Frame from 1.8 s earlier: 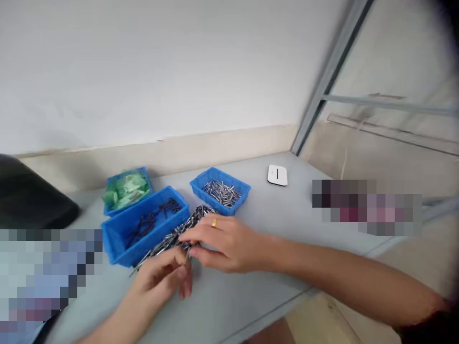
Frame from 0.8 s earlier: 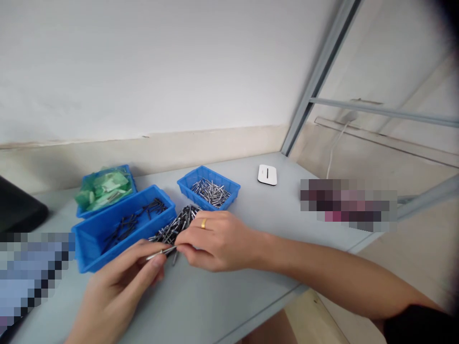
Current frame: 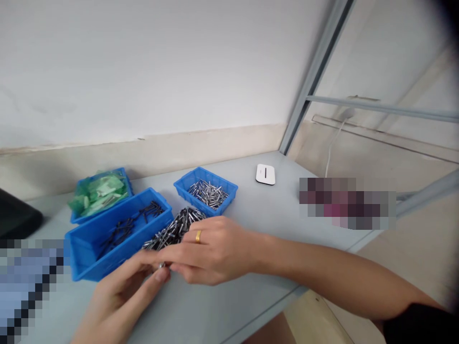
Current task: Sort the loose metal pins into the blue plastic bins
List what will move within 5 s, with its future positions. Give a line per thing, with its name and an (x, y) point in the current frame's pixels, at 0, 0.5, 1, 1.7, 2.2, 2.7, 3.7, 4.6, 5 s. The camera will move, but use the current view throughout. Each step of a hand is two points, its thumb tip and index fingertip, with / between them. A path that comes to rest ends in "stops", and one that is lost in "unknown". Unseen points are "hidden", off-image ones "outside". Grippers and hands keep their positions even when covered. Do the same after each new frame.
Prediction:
silver metal rivet pin: (162, 265) (154, 266) (152, 267) (162, 262) (163, 266) (164, 270) (163, 260) (158, 271) (144, 278)
left hand: (167, 270)/(168, 266) (162, 272)/(167, 261) (163, 273)/(155, 277) (168, 274)/(162, 290) (171, 281)/(171, 285) (171, 274)/(171, 275) (164, 269)/(160, 271) (169, 277)/(171, 272) (160, 278)/(159, 279)
right hand: (176, 264)/(157, 256) (179, 259)/(177, 258) (175, 270)/(175, 264) (169, 296)/(179, 266) (173, 282)/(165, 267) (178, 262)/(191, 258) (184, 294)/(176, 281) (181, 274)/(181, 268) (173, 288)/(160, 278)

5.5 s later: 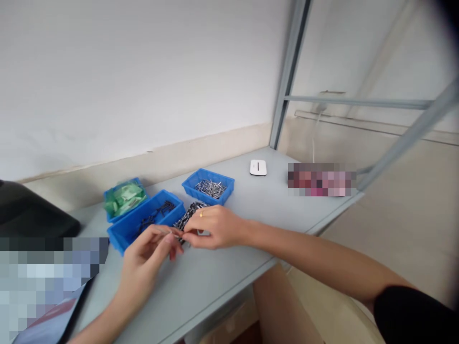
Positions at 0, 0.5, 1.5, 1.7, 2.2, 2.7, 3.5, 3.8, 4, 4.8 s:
silver metal rivet pin: (176, 236) (190, 242) (202, 252) (194, 253) stops
left hand: (172, 237)/(175, 240) (194, 253)/(195, 253) (198, 262)/(200, 261) (198, 261)/(200, 262) (198, 261)/(199, 259) (193, 256)/(193, 252) (192, 263)/(193, 261) (196, 258)/(194, 251) (197, 258)/(193, 252) (197, 262)/(197, 257)
right hand: (184, 239)/(187, 237) (192, 244)/(190, 241) (194, 250)/(200, 252) (195, 247)/(207, 251) (194, 245)/(209, 249) (193, 250)/(203, 251) (193, 252)/(199, 250) (195, 251)/(198, 249) (195, 251)/(199, 248) (196, 244)/(205, 249)

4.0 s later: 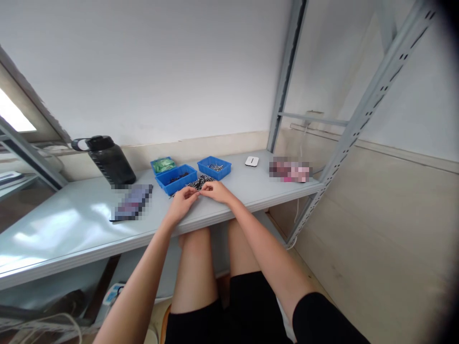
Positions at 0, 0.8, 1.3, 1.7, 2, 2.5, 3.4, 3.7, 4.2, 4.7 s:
silver metal rivet pin: (199, 191) (199, 190) (199, 191) (201, 194) (198, 193) (189, 186) (195, 211) (195, 178) (201, 231) (203, 179)
left hand: (201, 193)/(199, 194) (200, 195)/(201, 195) (200, 196)/(201, 196) (201, 196)/(202, 198) (199, 198)/(199, 199) (192, 187)/(189, 188) (199, 213)/(198, 215) (192, 180)/(191, 180) (198, 229)/(201, 230) (203, 179)/(202, 180)
right hand: (200, 192)/(202, 194) (201, 186)/(205, 194) (201, 187)/(205, 194) (202, 189)/(202, 193) (201, 191)/(201, 195) (201, 190)/(200, 191) (200, 197)/(199, 198) (201, 193)/(197, 190) (201, 190)/(200, 188) (204, 180)/(203, 186)

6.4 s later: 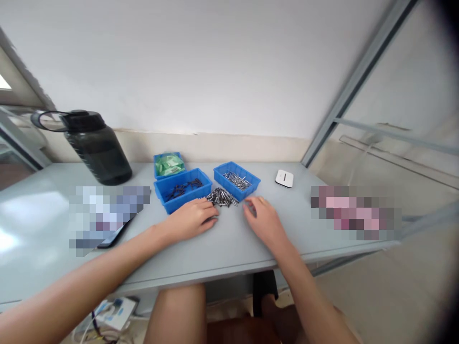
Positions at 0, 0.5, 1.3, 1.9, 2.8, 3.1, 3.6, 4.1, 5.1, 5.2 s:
left hand: (216, 219)/(218, 218) (211, 214)/(206, 217) (210, 215)/(210, 215) (209, 215)/(205, 218) (219, 227)/(219, 227) (220, 225)/(222, 224) stops
right hand: (245, 203)/(243, 200) (240, 214)/(235, 206) (240, 213)/(235, 210) (240, 213)/(235, 210) (232, 223)/(228, 225) stops

